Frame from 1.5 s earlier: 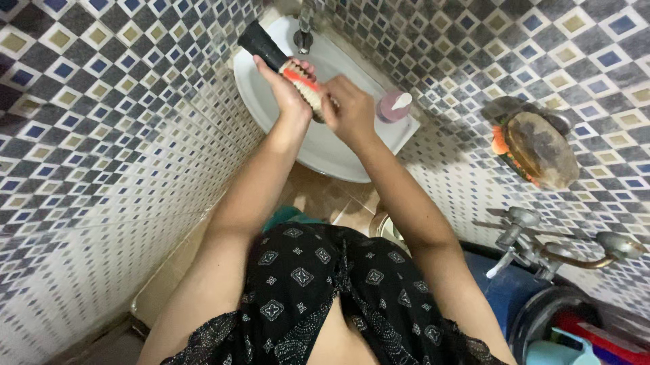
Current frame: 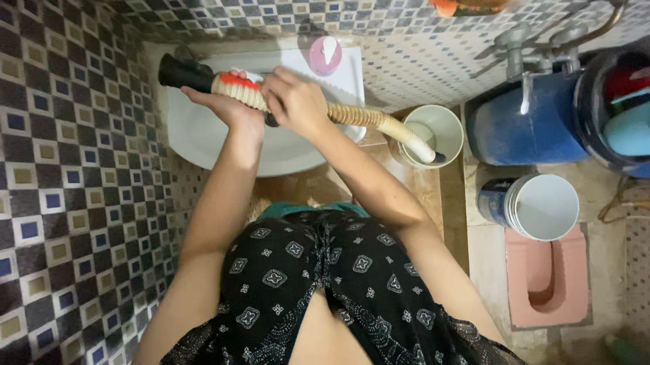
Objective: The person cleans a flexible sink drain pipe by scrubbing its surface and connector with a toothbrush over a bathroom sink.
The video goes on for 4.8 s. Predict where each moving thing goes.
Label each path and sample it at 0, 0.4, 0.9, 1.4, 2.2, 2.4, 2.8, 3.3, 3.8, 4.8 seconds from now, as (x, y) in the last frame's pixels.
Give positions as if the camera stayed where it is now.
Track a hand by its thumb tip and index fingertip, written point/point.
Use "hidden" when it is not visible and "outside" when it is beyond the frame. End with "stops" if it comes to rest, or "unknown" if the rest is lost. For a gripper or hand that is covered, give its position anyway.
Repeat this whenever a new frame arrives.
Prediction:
corrugated drain pipe with black connector: (337, 114) (342, 114) (252, 87) (251, 62) (250, 94) (287, 107) (282, 111) (284, 124) (301, 115) (329, 104)
red toothbrush: (254, 86) (253, 85) (254, 76) (280, 69) (241, 82) (231, 80) (217, 60) (214, 68) (242, 50) (276, 47)
left hand: (189, 94)/(222, 75) (186, 91)/(228, 82) (187, 93)/(224, 73) (202, 80)/(230, 54) (176, 108)/(214, 79) (173, 102)/(211, 77) (168, 90)/(212, 71) (169, 85)/(211, 71) (193, 82)/(234, 67) (202, 88)/(244, 68)
right hand: (269, 95)/(267, 92) (269, 92)/(266, 89) (264, 78)/(261, 74) (293, 68)/(290, 65) (253, 84)/(248, 79) (242, 77)/(231, 76) (228, 59)/(212, 54) (224, 71)/(216, 64) (252, 47)/(237, 46) (285, 41)/(275, 45)

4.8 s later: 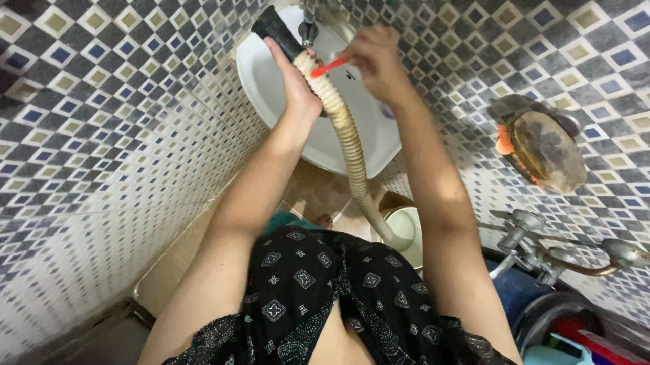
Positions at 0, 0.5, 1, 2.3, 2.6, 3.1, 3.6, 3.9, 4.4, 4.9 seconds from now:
corrugated drain pipe with black connector: (346, 135) (339, 126) (320, 117) (336, 117) (349, 115) (361, 113) (359, 108) (355, 107) (335, 104) (326, 99)
red toothbrush: (341, 62) (325, 53) (314, 35) (323, 44) (343, 42) (349, 52) (351, 44) (335, 50) (326, 46) (311, 22)
left hand: (263, 41)/(307, 56) (254, 36)/(296, 48) (237, 18)/(277, 39) (276, 31)/(309, 29) (293, 42)/(326, 40) (300, 48)/(336, 44) (299, 51)/(332, 53) (293, 46)/(326, 47) (278, 38)/(311, 44) (272, 34)/(310, 40)
right hand: (351, 63)/(342, 59) (334, 51)/(325, 48) (324, 35)/(314, 31) (342, 48)/(325, 38) (357, 47)/(347, 38) (364, 52)/(353, 46) (365, 46)/(355, 39) (351, 53)/(340, 47) (342, 49)/(332, 45) (328, 31)/(319, 20)

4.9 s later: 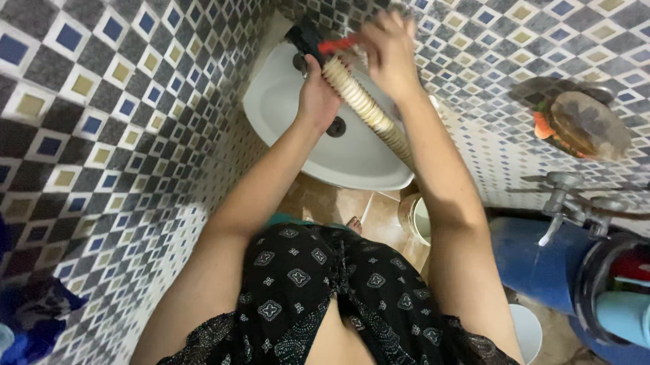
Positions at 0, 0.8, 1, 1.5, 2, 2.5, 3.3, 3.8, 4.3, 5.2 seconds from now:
corrugated drain pipe with black connector: (368, 109) (382, 112) (389, 110) (420, 119) (424, 125) (413, 125) (392, 124) (395, 127) (397, 127) (408, 125)
red toothbrush: (351, 42) (349, 14) (374, 46) (398, 39) (397, 45) (397, 47) (352, 35) (373, 62) (374, 23) (398, 49)
left hand: (307, 58)/(342, 54) (322, 53)/(351, 45) (356, 67)/(352, 41) (396, 68)/(371, 46) (400, 75)/(372, 58) (385, 76)/(355, 57) (371, 80)/(348, 58) (369, 81)/(351, 59) (371, 79)/(350, 59) (382, 74)/(364, 55)
right hand: (369, 47)/(360, 38) (370, 14)/(362, 10) (398, 45)/(383, 41) (416, 48)/(407, 35) (409, 49)/(412, 44) (410, 44)/(402, 38) (368, 36)/(369, 35) (387, 62)/(379, 56) (385, 27)/(387, 18) (410, 46)/(407, 39)

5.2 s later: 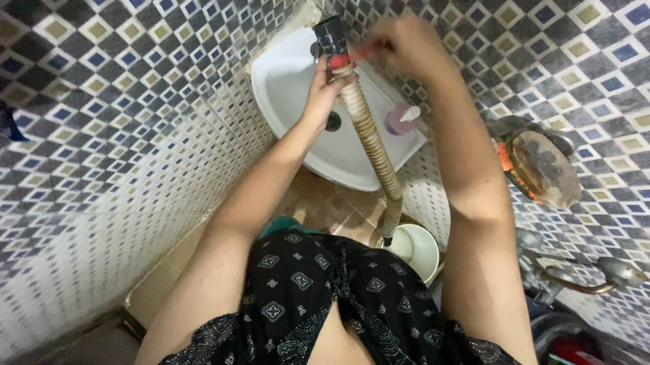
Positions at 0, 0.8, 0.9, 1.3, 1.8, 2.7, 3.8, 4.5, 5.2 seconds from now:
corrugated drain pipe with black connector: (368, 135) (343, 140) (337, 135) (331, 134) (330, 136) (342, 133) (342, 148) (319, 146) (318, 153)
red toothbrush: (362, 53) (325, 27) (322, 41) (320, 62) (297, 30) (311, 41) (331, 60) (310, 48) (321, 66)
left hand: (352, 79)/(340, 58) (325, 71)/(309, 67) (315, 66)/(304, 62) (308, 72)/(298, 59) (305, 74)/(291, 64) (319, 68)/(302, 56) (284, 57)/(310, 55) (271, 37)/(303, 53) (278, 38)/(307, 59)
right hand: (373, 53)/(371, 45) (331, 32)/(332, 22) (330, 42)/(328, 35) (329, 65)/(325, 57) (306, 30)/(302, 25) (326, 38)/(317, 34) (338, 63)/(333, 56) (314, 56)/(310, 45) (329, 73)/(322, 63)

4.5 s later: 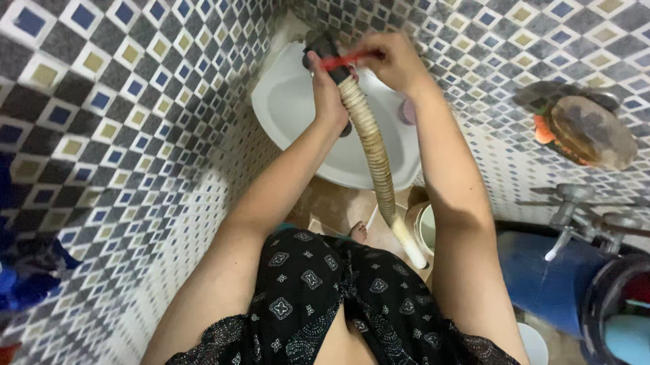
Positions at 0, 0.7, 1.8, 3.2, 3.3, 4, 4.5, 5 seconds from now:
corrugated drain pipe with black connector: (374, 148) (374, 155) (429, 167) (403, 139) (402, 135) (402, 140) (413, 131) (421, 125)
red toothbrush: (353, 57) (369, 72) (382, 79) (378, 87) (370, 67) (390, 76) (402, 61) (387, 44)
left hand: (309, 54)/(341, 61) (315, 53)/(346, 66) (331, 73)/(364, 68) (318, 68)/(337, 54) (325, 68)/(347, 58) (328, 57)/(356, 58) (337, 56)/(359, 49) (339, 59)/(376, 55)
right hand: (359, 63)/(353, 54) (378, 76)/(370, 69) (393, 84)/(394, 80) (384, 89)/(379, 80) (381, 74)/(378, 62) (397, 79)/(396, 72) (414, 63)/(413, 58) (394, 43)/(398, 39)

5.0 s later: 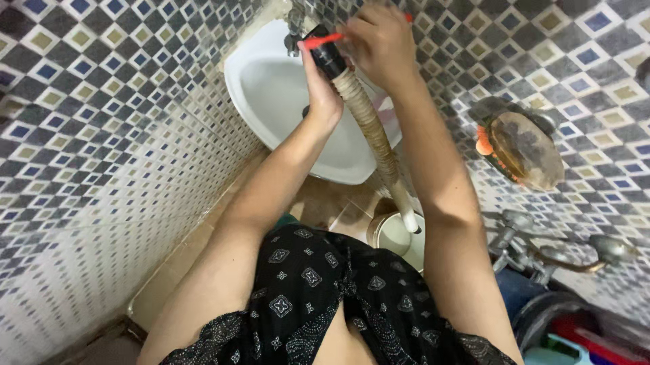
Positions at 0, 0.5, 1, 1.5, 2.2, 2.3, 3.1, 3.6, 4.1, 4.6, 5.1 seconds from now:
corrugated drain pipe with black connector: (372, 128) (367, 126) (352, 129) (338, 126) (336, 137) (338, 137) (358, 121) (360, 117) (360, 121) (342, 115) (333, 126)
red toothbrush: (340, 36) (338, 39) (337, 54) (324, 61) (320, 68) (324, 72) (353, 58) (355, 38) (343, 32) (335, 40) (318, 72)
left hand: (297, 46)/(336, 49) (292, 44)/(328, 43) (289, 40)/(310, 42) (273, 38)/(301, 34) (272, 41)/(303, 41) (272, 39)/(304, 42) (298, 35)/(320, 28) (291, 38)/(316, 30) (294, 46)/(319, 39) (285, 33)/(297, 29) (264, 37)/(296, 39)
right hand: (347, 37)/(350, 34) (342, 40)/(353, 39) (346, 57)/(345, 49) (336, 64)/(330, 55) (330, 67)/(329, 59) (330, 79)/(328, 67) (360, 63)/(357, 55) (356, 39)/(355, 32) (347, 37)/(348, 28) (337, 49)/(339, 40) (318, 77)/(318, 70)

